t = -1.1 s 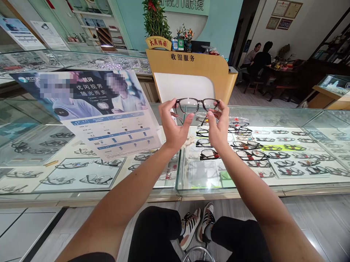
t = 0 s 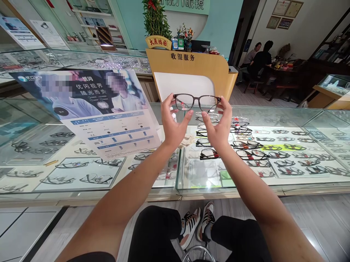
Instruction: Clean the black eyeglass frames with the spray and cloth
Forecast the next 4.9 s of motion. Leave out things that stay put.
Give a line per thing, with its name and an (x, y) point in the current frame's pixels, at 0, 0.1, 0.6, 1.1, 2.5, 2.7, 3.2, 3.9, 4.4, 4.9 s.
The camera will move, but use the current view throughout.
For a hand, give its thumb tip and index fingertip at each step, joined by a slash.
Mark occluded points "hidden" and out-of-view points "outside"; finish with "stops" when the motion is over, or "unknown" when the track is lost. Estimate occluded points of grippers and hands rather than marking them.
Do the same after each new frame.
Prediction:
dark brown-black eyeglasses: (196, 102) (195, 103) (194, 103) (194, 104) (200, 111) (201, 111) (202, 110) (195, 110) (190, 92) (247, 131)
left hand: (192, 114)/(173, 94) (191, 114)/(171, 94) (191, 113)/(171, 94) (191, 113)/(174, 96) (201, 121)/(187, 96) (201, 121)/(187, 95) (198, 117)/(187, 100) (195, 112)/(192, 116) (188, 96)/(183, 97) (247, 126)/(246, 128)
right hand: (203, 114)/(220, 95) (203, 114)/(219, 95) (202, 115)/(219, 93) (217, 107)/(212, 96) (203, 113)/(202, 114) (203, 113)/(202, 115) (204, 112)/(204, 114) (193, 119)/(190, 115) (189, 121)/(185, 121) (176, 139)/(172, 131)

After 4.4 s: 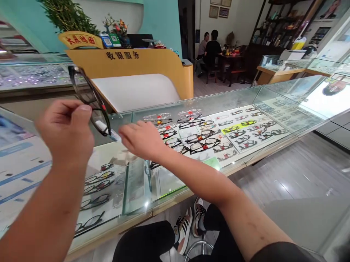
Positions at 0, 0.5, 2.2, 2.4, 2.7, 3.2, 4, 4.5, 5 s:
dark brown-black eyeglasses: (92, 102) (197, 124) (198, 129) stops
black eyeglasses with red accents: (191, 123) (191, 123) (185, 87) (137, 82) (113, 121) (125, 122) (126, 122) (129, 123) (119, 118)
left hand: (92, 108)/(90, 110) (195, 120)/(196, 122) (182, 89)/(181, 91) (135, 84)/(132, 90) (110, 121)/(109, 124) (126, 125)/(127, 126) (123, 125)/(127, 125) (127, 128)/(130, 127) (114, 124)/(117, 123)
right hand: (120, 135)/(120, 135) (116, 159)/(107, 151) (123, 145)/(118, 137) (136, 135)/(133, 132) (139, 122)/(138, 122) (126, 130)/(133, 131) (154, 105)/(155, 101) (139, 125)/(128, 121) (146, 119)/(143, 117)

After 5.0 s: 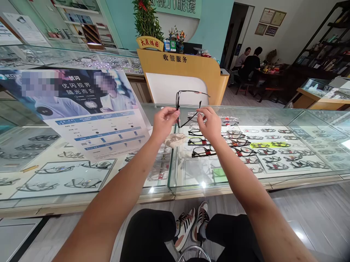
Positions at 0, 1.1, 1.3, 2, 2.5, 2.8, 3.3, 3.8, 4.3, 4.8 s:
black eyeglasses with red accents: (182, 108) (187, 112) (188, 112) (195, 108) (199, 106) (196, 108) (189, 114) (187, 116) (194, 107) (195, 108)
small white spray bottle: (164, 113) (164, 113) (164, 113) (164, 113) (171, 106) (171, 116) (172, 119) (173, 120) (177, 121) (169, 112)
left hand: (181, 112)/(177, 112) (187, 118)/(182, 117) (187, 118)/(179, 117) (179, 126)/(173, 116) (180, 120)/(174, 113) (175, 110)/(175, 112) (171, 103)/(176, 119) (174, 107)/(177, 120) (181, 114)/(180, 124) (173, 112)/(171, 116)
right hand: (199, 114)/(195, 112) (182, 124)/(181, 117) (184, 123)/(182, 117) (190, 117)/(188, 112) (194, 114)/(192, 109) (193, 116)/(190, 115) (189, 120)/(184, 122) (187, 122)/(183, 125) (194, 111)/(188, 112) (194, 111)/(189, 112)

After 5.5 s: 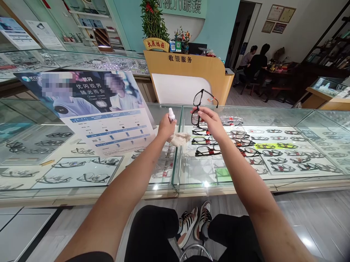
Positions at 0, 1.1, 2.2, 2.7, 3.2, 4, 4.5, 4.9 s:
black eyeglasses with red accents: (199, 107) (197, 108) (188, 116) (187, 118) (186, 118) (186, 120) stops
cream cleaning cloth: (180, 138) (184, 124) (182, 111) (182, 112) (183, 112) (180, 113) (181, 112) (178, 113)
left hand: (178, 121)/(173, 117) (186, 117)/(185, 119) (181, 115)/(177, 113) (182, 108)/(177, 106) (185, 111)/(182, 117) (179, 103)/(184, 115) (191, 122)/(186, 114) (184, 109)/(184, 114)
right hand: (197, 111)/(193, 111) (196, 112)/(192, 114) (189, 121)/(186, 125) (188, 122)/(183, 125) (190, 123)/(186, 123) (188, 124)/(183, 130) (190, 121)/(188, 130) (188, 124)/(186, 134)

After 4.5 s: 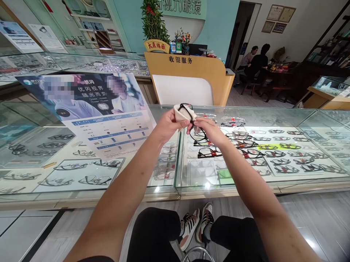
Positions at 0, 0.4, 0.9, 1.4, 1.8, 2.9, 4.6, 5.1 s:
black eyeglasses with red accents: (192, 122) (191, 122) (192, 122) (194, 122) (190, 124) (193, 115) (184, 133) (188, 114)
cream cleaning cloth: (184, 114) (181, 115) (185, 113) (185, 116) (183, 116) (176, 110) (165, 147) (181, 128)
left hand: (193, 124)/(188, 116) (187, 111)/(186, 115) (194, 121)/(192, 110) (187, 114)/(187, 116) (185, 109)/(186, 118) (175, 99)/(180, 106) (176, 132)/(167, 132) (186, 123)/(182, 129)
right hand: (193, 123)/(190, 132) (191, 125)/(188, 135) (193, 123)/(191, 132) (194, 121)/(191, 131) (190, 125)/(187, 134) (193, 116)/(191, 126) (192, 138)/(181, 140) (197, 119)/(195, 121)

